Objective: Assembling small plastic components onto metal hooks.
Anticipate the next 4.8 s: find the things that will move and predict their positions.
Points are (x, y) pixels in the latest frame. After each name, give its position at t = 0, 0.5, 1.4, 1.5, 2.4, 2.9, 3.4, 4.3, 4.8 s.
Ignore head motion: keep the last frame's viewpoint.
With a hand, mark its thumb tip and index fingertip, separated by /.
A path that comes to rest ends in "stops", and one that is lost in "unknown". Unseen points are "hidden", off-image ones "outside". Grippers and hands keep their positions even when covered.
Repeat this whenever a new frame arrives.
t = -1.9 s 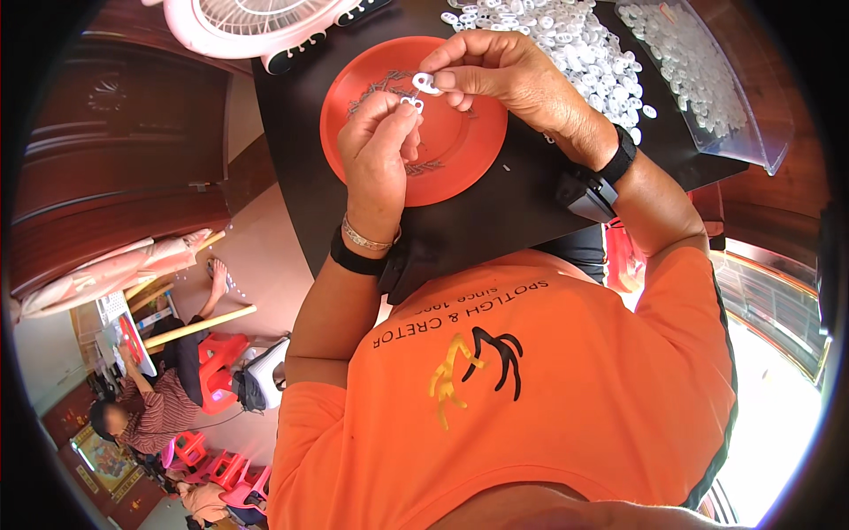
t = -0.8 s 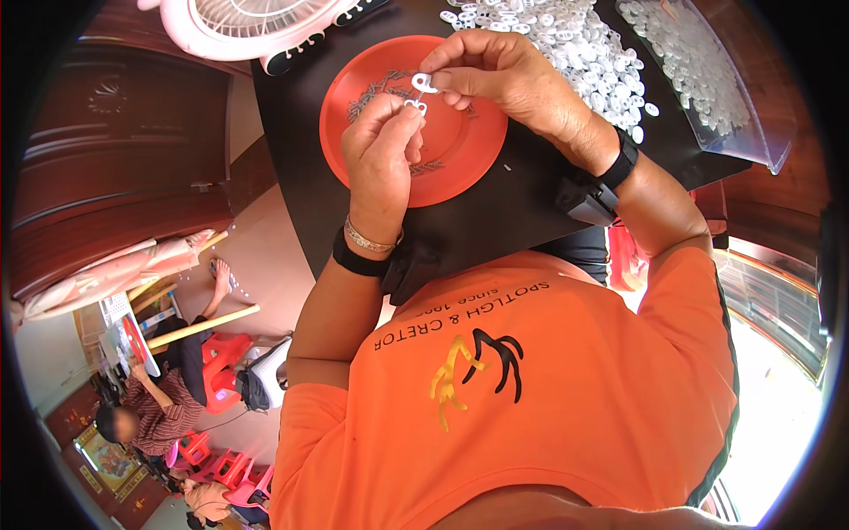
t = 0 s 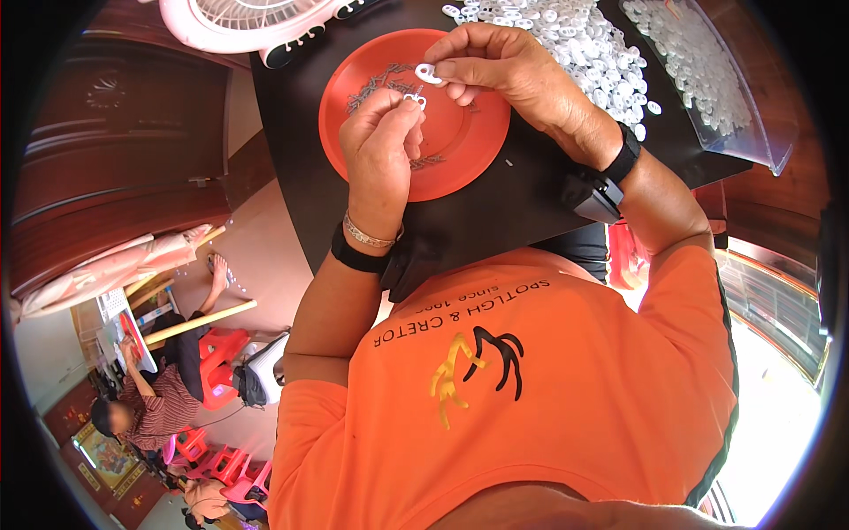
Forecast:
white oval plastic cap: (428, 73) (428, 80) (432, 75) (430, 79) (419, 89) (418, 90) (420, 96) (425, 111) (428, 101)
left hand: (411, 100)/(420, 116) (412, 101)/(422, 116) (413, 104)/(421, 119) (415, 105)/(422, 119) (413, 100)/(427, 114) (411, 102)/(429, 106) (407, 99)/(429, 107) (399, 106)/(423, 121) (402, 94)/(428, 100)
right hand: (441, 70)/(429, 65) (440, 73)/(431, 71) (441, 71)/(432, 68) (441, 73)/(432, 70) (437, 98)/(424, 86) (432, 116)/(417, 87) (431, 123)/(417, 87) (421, 132)/(415, 110) (426, 129)/(421, 86)

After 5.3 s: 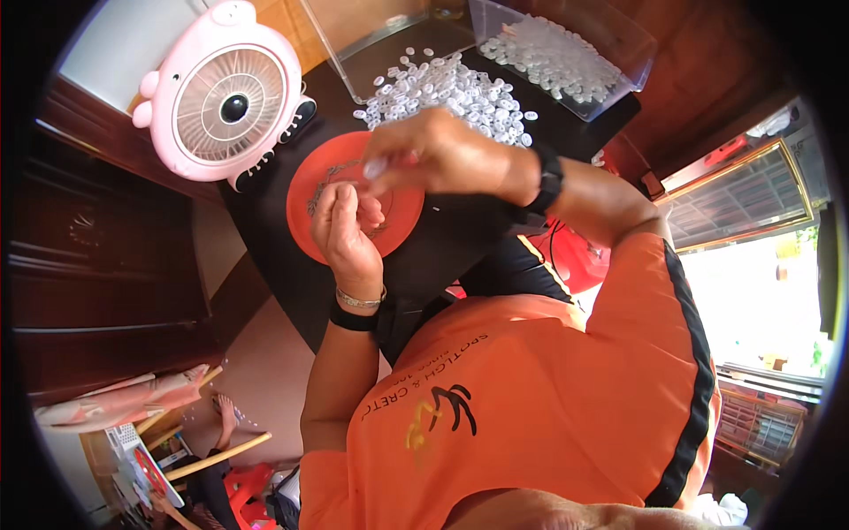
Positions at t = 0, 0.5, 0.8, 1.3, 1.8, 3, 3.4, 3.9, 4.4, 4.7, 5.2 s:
small white plastic piece with holes: hidden hidden hidden hidden hidden (329, 175) (326, 177) (334, 178) (338, 179) (350, 180) (356, 181)
left hand: (339, 183)/(361, 191) (341, 179)/(363, 187) (354, 179)/(372, 188) (347, 177)/(366, 187) (352, 177)/(369, 184) (327, 178)/(342, 181) (321, 178)/(334, 182) (327, 179)/(337, 185) (333, 181)/(345, 188) (343, 182)/(355, 190) (348, 183)/(358, 195)
right hand: (385, 176)/(379, 153) (472, 81)/(466, 70) (435, 134)/(431, 127) (433, 118)/(430, 114) (433, 115)/(433, 110) (345, 177)/(334, 172) (356, 169)/(346, 161) (384, 175)/(391, 171) (359, 166)/(346, 161) (360, 176)/(345, 173) (356, 169)/(343, 166)

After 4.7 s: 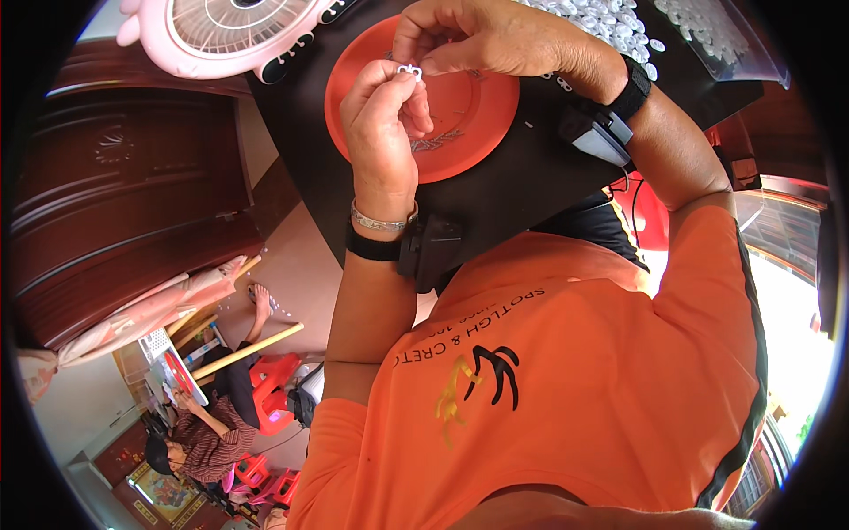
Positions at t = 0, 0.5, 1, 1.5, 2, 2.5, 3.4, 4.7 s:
small white plastic piece with holes: (410, 72) (418, 74) (426, 75) (441, 78) (402, 70) (482, 112) (383, 68) (399, 77)
thin metal pin: (413, 64) (419, 67) (429, 68) (415, 62) (401, 57) (488, 103) (382, 56) (400, 66)
left hand: (399, 73)/(416, 85) (407, 76)/(420, 92) (420, 76)/(434, 89) (443, 78)/(449, 95) (402, 75)/(414, 91) (476, 110)/(475, 132) (375, 71)/(400, 77) (392, 79)/(407, 88)
right hand: (424, 67)/(403, 61) (420, 57)/(400, 52) (432, 62)/(415, 59) (443, 68)/(425, 61) outside (489, 4)/(487, 4) (413, 63)/(391, 58) (401, 35)/(391, 43)

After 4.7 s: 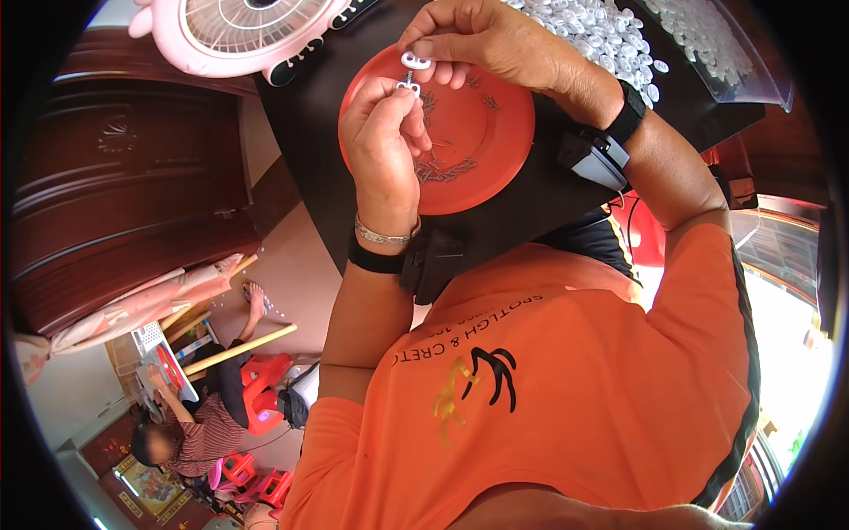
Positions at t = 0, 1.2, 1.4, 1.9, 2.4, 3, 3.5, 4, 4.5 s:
white oval plastic cap: (415, 61) (413, 78) (401, 74) (406, 82) (414, 88) (409, 99) (402, 89) hidden hidden
left hand: (401, 90)/(415, 100) (403, 89)/(419, 103) (396, 87)/(414, 98) (391, 83)/(415, 93) (387, 87)/(414, 97) (381, 93)/(406, 100) (375, 85)/(406, 96) (377, 83)/(408, 99) (394, 84)/(423, 99)
right hand: (412, 47)/(402, 53) (409, 67)/(400, 71) (412, 79)/(385, 68) (421, 109)/(393, 75) (417, 107)/(401, 78) (416, 109)/(406, 92) (404, 102)/(397, 81) outside unknown

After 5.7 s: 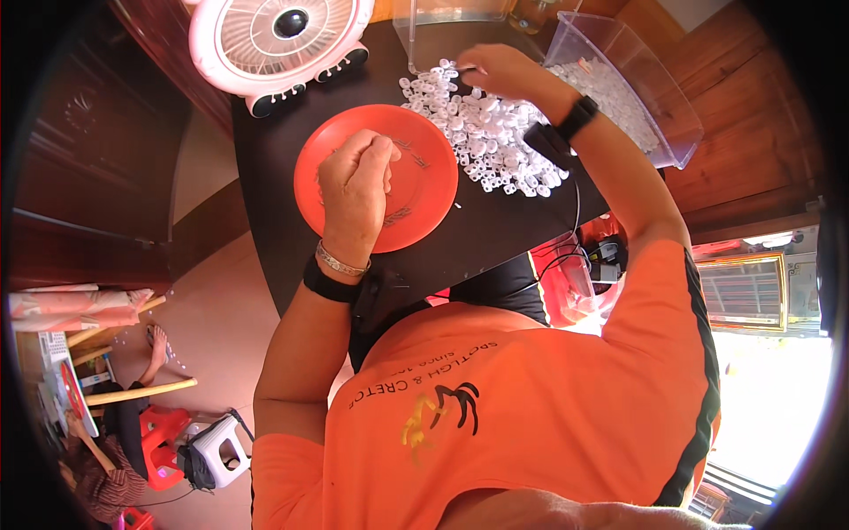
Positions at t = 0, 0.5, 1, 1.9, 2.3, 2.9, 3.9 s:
small white plastic piece with holes: hidden hidden hidden hidden hidden (459, 175) (422, 246)
left hand: (382, 138)/(394, 160) (384, 143)/(394, 163) (406, 156)/(407, 170) (418, 171)/(407, 185) (399, 154)/(398, 167) (401, 180)/(416, 191) (409, 243)/(420, 254)
right hand: (467, 81)/(458, 69) (489, 98)/(466, 94) (518, 81)/(495, 72) (462, 101)/(447, 96) (486, 165)/(485, 158) (470, 176)/(462, 171) (433, 252)/(421, 237)

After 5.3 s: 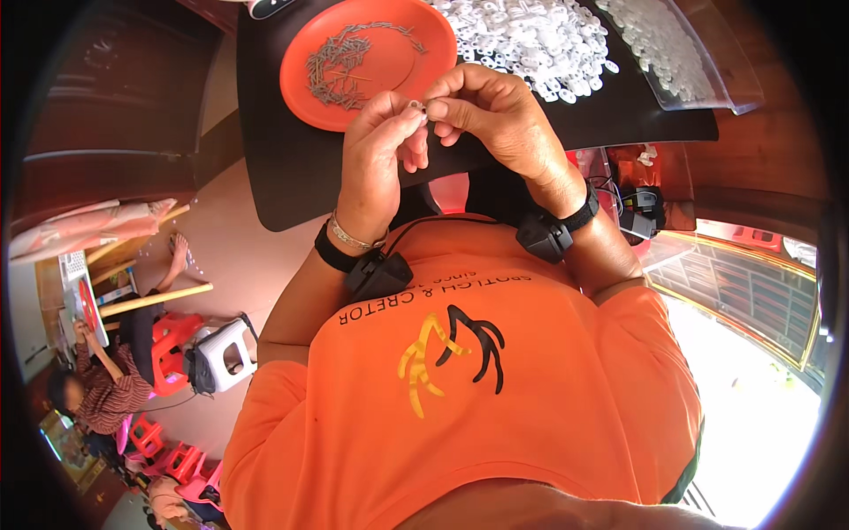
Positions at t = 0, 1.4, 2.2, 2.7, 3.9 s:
small white plastic piece with holes: (417, 106) (444, 124) (400, 116) (331, 123) (246, 143)
thin metal pin: hidden hidden (407, 108) (333, 112) (244, 132)
left hand: (410, 108)/(417, 123) (440, 126)/(430, 150) (398, 118)/(399, 125) (324, 121)/(343, 123) (245, 145)/(264, 140)
right hand: (433, 106)/(426, 105) (453, 103)/(449, 118) (511, 65)/(504, 63) (493, 40)/(488, 39) (507, 42)/(488, 26)

